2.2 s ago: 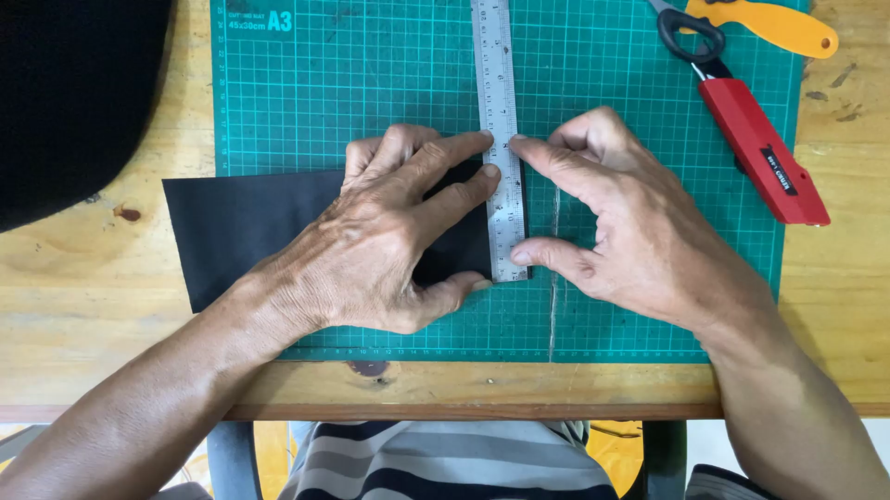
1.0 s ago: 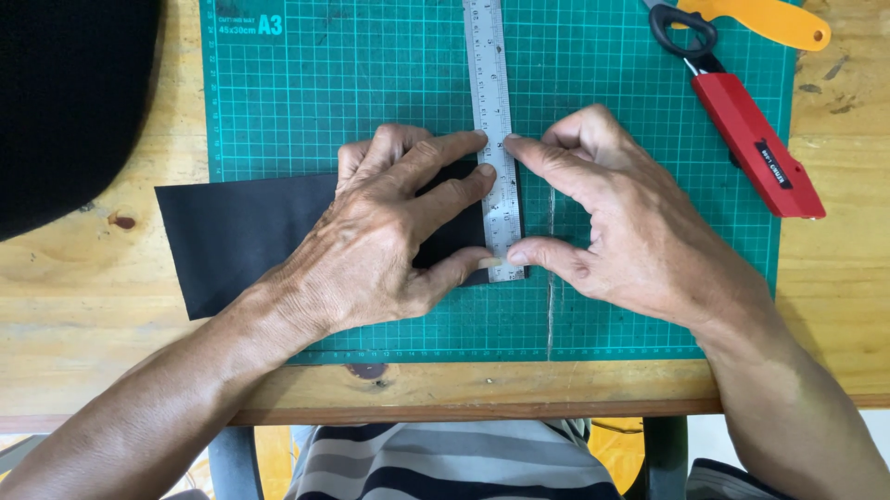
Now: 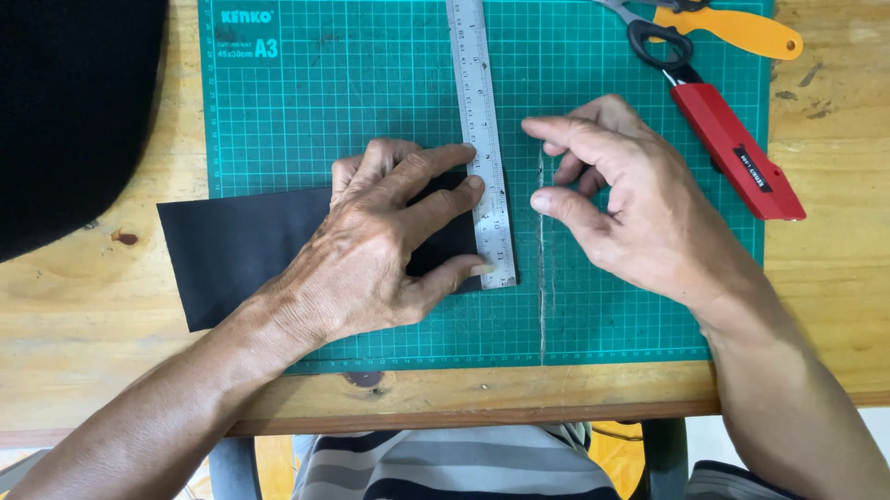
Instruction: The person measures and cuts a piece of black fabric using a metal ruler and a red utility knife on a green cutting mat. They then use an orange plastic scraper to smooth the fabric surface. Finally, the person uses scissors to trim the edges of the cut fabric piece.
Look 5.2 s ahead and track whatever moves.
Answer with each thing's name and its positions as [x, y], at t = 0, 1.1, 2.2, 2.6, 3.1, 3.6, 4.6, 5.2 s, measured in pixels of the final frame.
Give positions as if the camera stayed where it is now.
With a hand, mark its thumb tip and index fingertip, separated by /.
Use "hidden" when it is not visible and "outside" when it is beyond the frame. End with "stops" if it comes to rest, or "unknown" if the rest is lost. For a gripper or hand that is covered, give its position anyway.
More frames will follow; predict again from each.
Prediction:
metal ruler: [478, 111] [476, 116] [472, 84] [476, 81] [473, 85] [473, 87] [467, 93] [467, 91]
red utility knife: [733, 144] [733, 144] [686, 103] [575, 254] [534, 245] [512, 237] [507, 298] [520, 336]
left hand: [481, 268]/[480, 189] [485, 261]/[478, 188] [494, 278]/[477, 192] [503, 281]/[473, 205] [492, 273]/[472, 210] [492, 270]/[467, 215] [488, 274]/[457, 222] [484, 269]/[459, 220]
right hand: [539, 198]/[524, 127] [505, 252]/[509, 142] [686, 163]/[704, 57] [552, 284]/[569, 184] [513, 267]/[539, 177] [503, 280]/[520, 175] [514, 349]/[520, 249] [521, 398]/[533, 298]

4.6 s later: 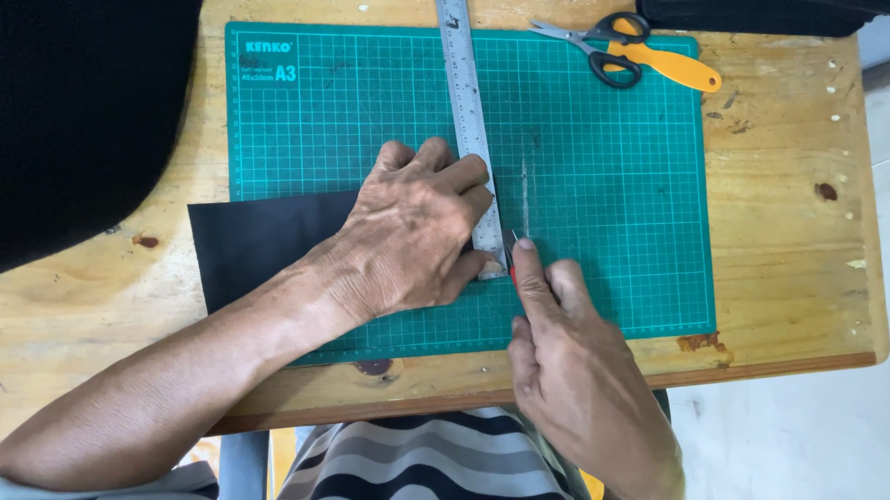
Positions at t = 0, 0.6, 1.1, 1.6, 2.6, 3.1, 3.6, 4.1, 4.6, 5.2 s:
red utility knife: [513, 274] [522, 315] [546, 335] [510, 226] [502, 258] [516, 295] [541, 323] [511, 227] [503, 230] [509, 261]
right hand: [517, 325]/[518, 239] [523, 376]/[528, 286] [548, 371]/[543, 282] [500, 258]/[522, 184] [505, 308]/[511, 217] [515, 377]/[522, 284] [541, 362]/[550, 274] [507, 249]/[523, 177] [495, 255]/[511, 179] [508, 346]/[518, 255]

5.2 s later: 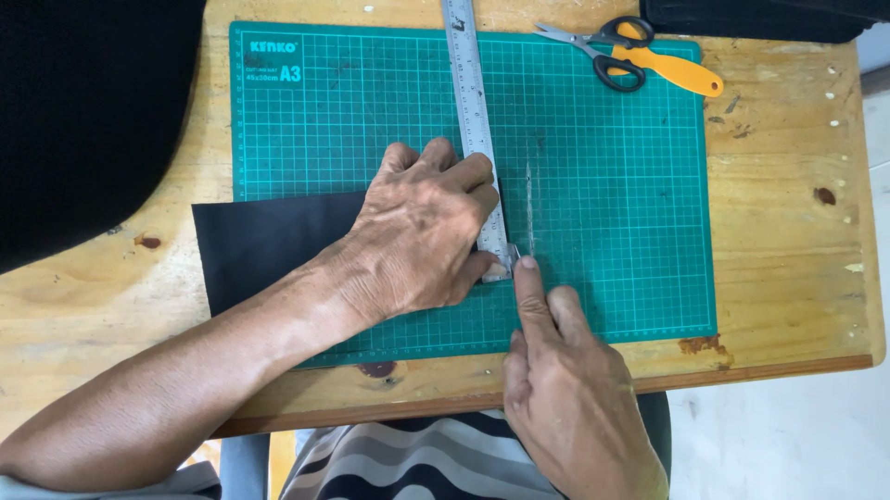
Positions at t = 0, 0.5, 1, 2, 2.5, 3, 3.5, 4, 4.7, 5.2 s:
black rectangular fabric piece: [327, 229] [327, 229] [327, 229] [327, 229] [327, 229] [327, 229] [327, 229] [327, 229] [327, 229] [296, 224]
red utility knife: [516, 264] [525, 293] [613, 295] [503, 229] [564, 306] [522, 240] [604, 198] [622, 213] stops
thin black fabric strip: hidden hidden hidden hidden hidden hidden [513, 248] [510, 233] [749, 189] [771, 192]
left hand: [487, 266]/[470, 218] [490, 266]/[470, 218] [489, 269]/[467, 221] [491, 262]/[471, 221] [495, 274]/[471, 220] [495, 269]/[475, 212] [494, 273]/[476, 209] [495, 273]/[480, 206] [498, 275]/[479, 206] [463, 283]/[455, 184]
right hand: [515, 349]/[525, 257] [530, 379]/[532, 294] [605, 327]/[631, 256] [499, 292]/[515, 214] [566, 340]/[578, 263] [523, 267]/[535, 202] [585, 235]/[609, 165] [527, 263]/[527, 265] [783, 221]/[788, 230] [476, 251]/[475, 196]

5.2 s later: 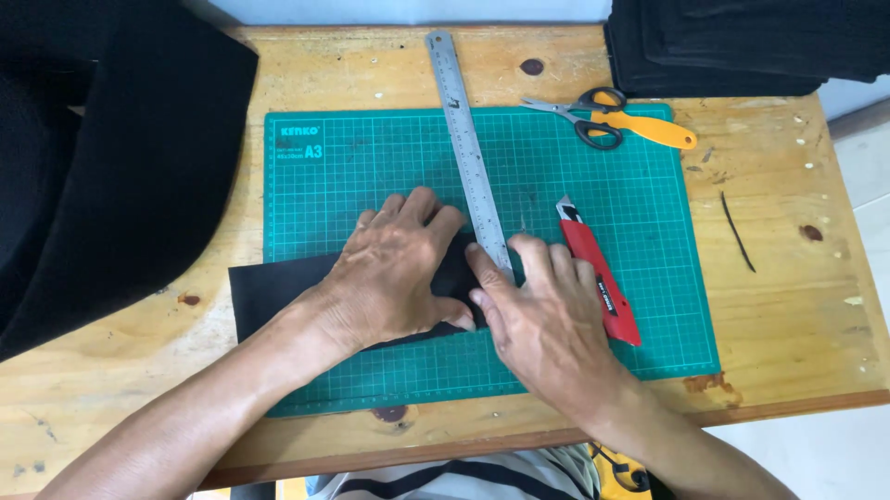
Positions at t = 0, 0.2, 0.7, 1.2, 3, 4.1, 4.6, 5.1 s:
black rectangular fabric piece: [317, 278] [328, 272] [377, 304] [391, 287] [368, 193] [376, 206] [373, 210] [367, 209]
metal ruler: [473, 174] [486, 160] [507, 154] stops
left hand: [467, 326]/[456, 237] [461, 325]/[455, 238] [442, 226]/[436, 252] [438, 210]/[431, 234] [337, 176]/[341, 190] [334, 187]/[342, 199] [337, 185]/[346, 197] [338, 184]/[344, 160]
right hand: [477, 295]/[473, 247] [523, 250]/[519, 211] [481, 228]/[484, 219] [496, 220]/[494, 229] [794, 355]/[809, 334] [552, 159]/[555, 132] [589, 132]/[583, 106] [696, 121]/[690, 116]

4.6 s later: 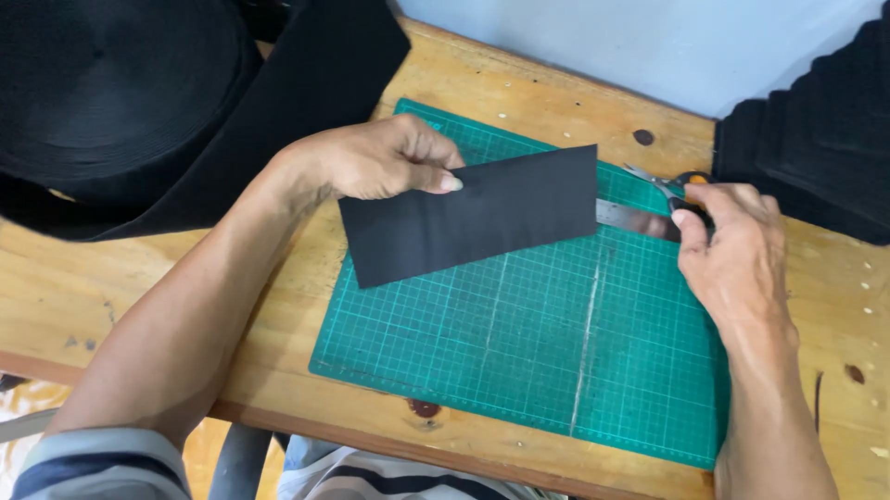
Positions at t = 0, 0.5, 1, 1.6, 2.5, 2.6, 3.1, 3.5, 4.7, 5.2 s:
black rectangular fabric piece: [473, 219] [462, 216] [479, 193] [459, 195] [489, 274] [499, 261] [513, 302] [495, 300] stops
orange plastic scraper: [697, 179] [697, 179] [737, 207] [779, 242] [768, 206] [742, 208] [609, 242] [545, 296] [529, 267] [519, 194]
left hand: [456, 187]/[457, 200] [457, 187]/[465, 167] [491, 242]/[452, 172] [460, 187]/[452, 125] [563, 366]/[511, 329] [539, 341]/[500, 326] [522, 373]/[540, 320] [519, 376]/[531, 337] [501, 396]/[497, 359] [500, 403]/[497, 360]
right hand: [686, 215]/[688, 190] [784, 238]/[778, 232] [748, 222]/[746, 201] [763, 251]/[767, 241] [771, 237]/[765, 198] [748, 239]/[742, 197] [616, 281]/[607, 230] [545, 344]/[543, 288] [536, 314]/[529, 267] [529, 217]/[516, 189]

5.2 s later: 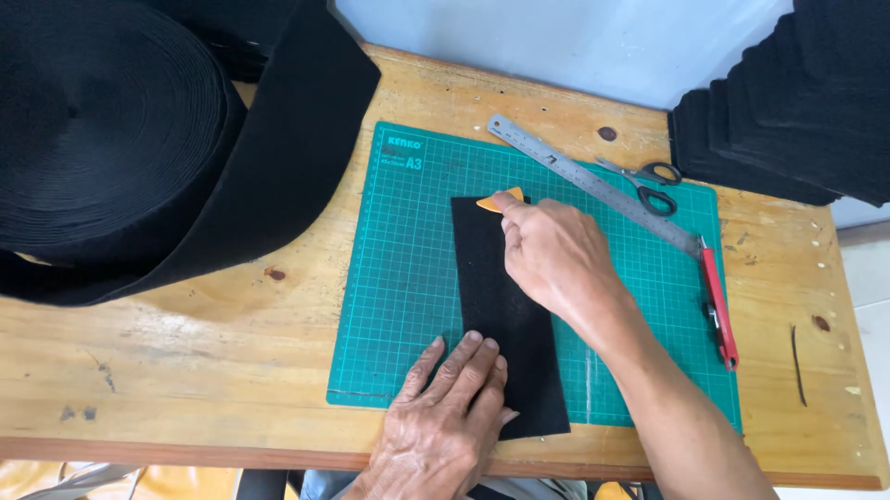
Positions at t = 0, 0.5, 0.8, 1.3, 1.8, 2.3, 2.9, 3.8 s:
orange plastic scraper: [503, 201] [515, 317] [493, 232] [493, 237] [474, 251] [476, 265] [460, 229] [490, 212]
right hand: [514, 221]/[496, 196] [525, 363]/[509, 307] [498, 264]/[488, 227] [509, 264]/[482, 235] [482, 289]/[469, 242] [488, 297]/[469, 262] [465, 262]/[460, 219] [499, 242]/[483, 208]

